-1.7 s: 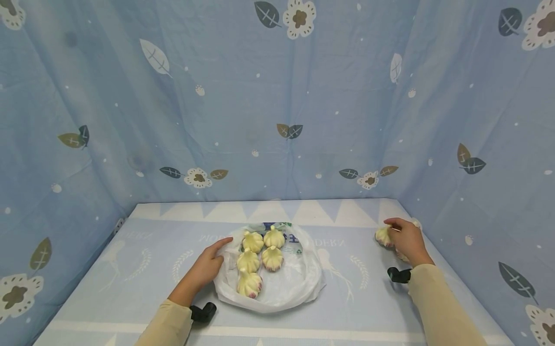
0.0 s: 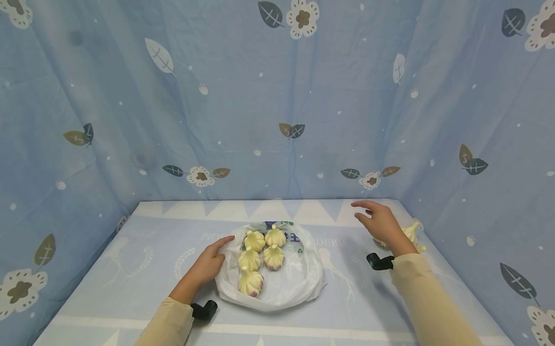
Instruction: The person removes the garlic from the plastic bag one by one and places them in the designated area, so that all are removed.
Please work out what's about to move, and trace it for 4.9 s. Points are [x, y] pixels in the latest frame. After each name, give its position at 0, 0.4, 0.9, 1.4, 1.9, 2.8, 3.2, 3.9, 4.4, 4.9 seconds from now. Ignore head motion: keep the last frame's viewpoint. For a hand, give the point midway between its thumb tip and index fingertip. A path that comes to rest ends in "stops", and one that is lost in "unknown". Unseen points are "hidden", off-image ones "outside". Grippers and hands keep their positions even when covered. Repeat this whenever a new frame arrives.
garlic bulb: [274, 258] [274, 258] [274, 258] [274, 258] [274, 258] [273, 258] [273, 258] [278, 256] [290, 249] [306, 242]
right hand: [352, 210] [337, 211] [318, 216] [299, 221] [282, 233] [267, 249] [268, 251] [275, 246] [289, 237] [306, 230]

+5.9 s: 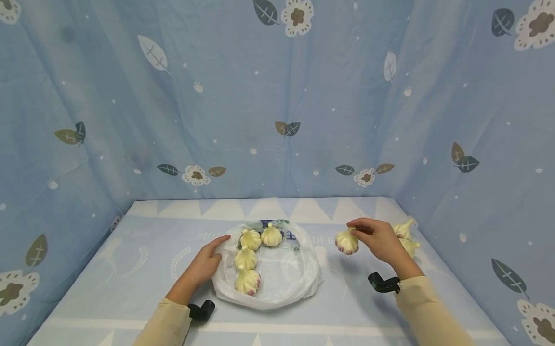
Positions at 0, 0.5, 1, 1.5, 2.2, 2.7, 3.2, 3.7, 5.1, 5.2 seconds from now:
garlic bulb: [347, 242] [368, 245] [380, 246] [385, 249] [385, 252] stops
right hand: [347, 230] [368, 233] [382, 235] [386, 238] [387, 241] [381, 241] [365, 239] [341, 244] [286, 248] [281, 250]

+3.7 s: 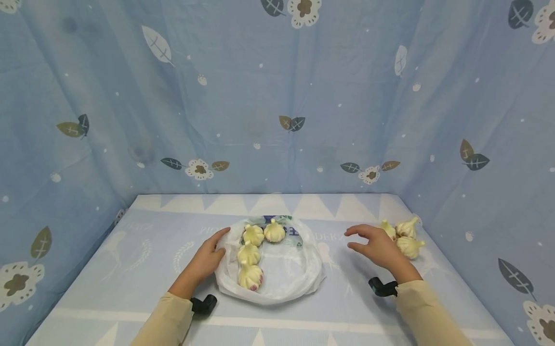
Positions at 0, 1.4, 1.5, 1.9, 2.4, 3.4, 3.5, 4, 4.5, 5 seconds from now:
garlic bulb: [251, 277] [251, 277] [251, 277] [251, 277] [251, 277] [249, 280] [250, 279] [256, 275] [266, 264] [279, 254]
right hand: [345, 242] [289, 245] [284, 246] [267, 253] [250, 261] [239, 268] [240, 269] [249, 264] [260, 254] [273, 244]

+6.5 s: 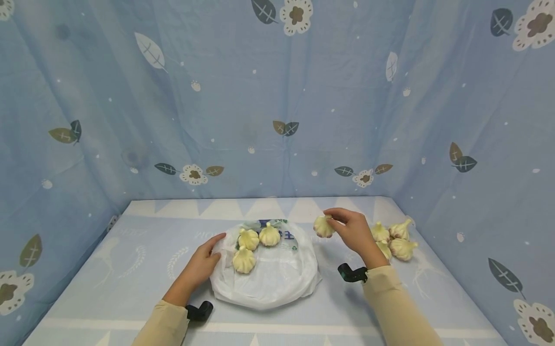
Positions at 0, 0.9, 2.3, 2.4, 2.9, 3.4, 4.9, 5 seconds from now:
garlic bulb: [323, 227] [350, 227] [362, 237] stops
right hand: [323, 217] [348, 217] [361, 226] [362, 226] [358, 225] [342, 220] [281, 218] [278, 219]

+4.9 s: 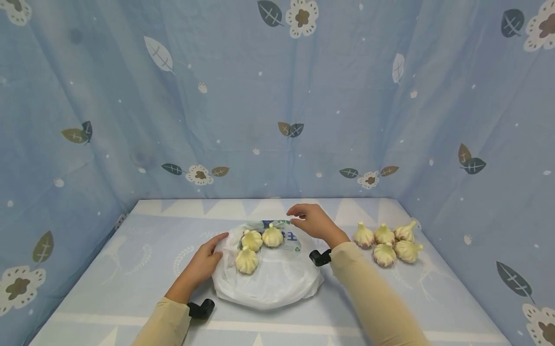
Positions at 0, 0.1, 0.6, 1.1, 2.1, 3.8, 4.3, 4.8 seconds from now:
garlic bulb: [272, 236] [272, 236] [272, 236] [272, 237] [271, 240] [308, 235] [325, 237] [345, 241]
right hand: [286, 219] [282, 220] [270, 223] [264, 229] [266, 230] [305, 225] [323, 227] [343, 231]

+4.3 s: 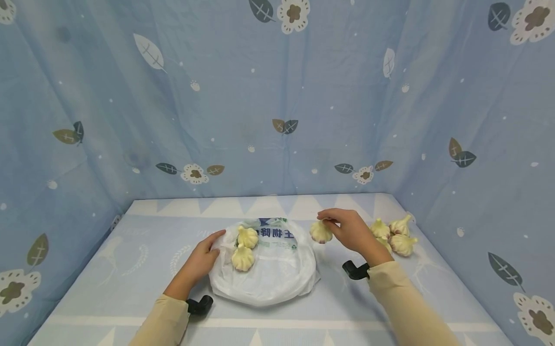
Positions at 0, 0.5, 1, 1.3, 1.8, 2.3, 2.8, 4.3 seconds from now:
garlic bulb: [321, 232] [340, 235] [352, 240] [357, 244] [362, 251] stops
right hand: [319, 222] [338, 225] [351, 232] [356, 236] [361, 243] [362, 243] [359, 244] [296, 228]

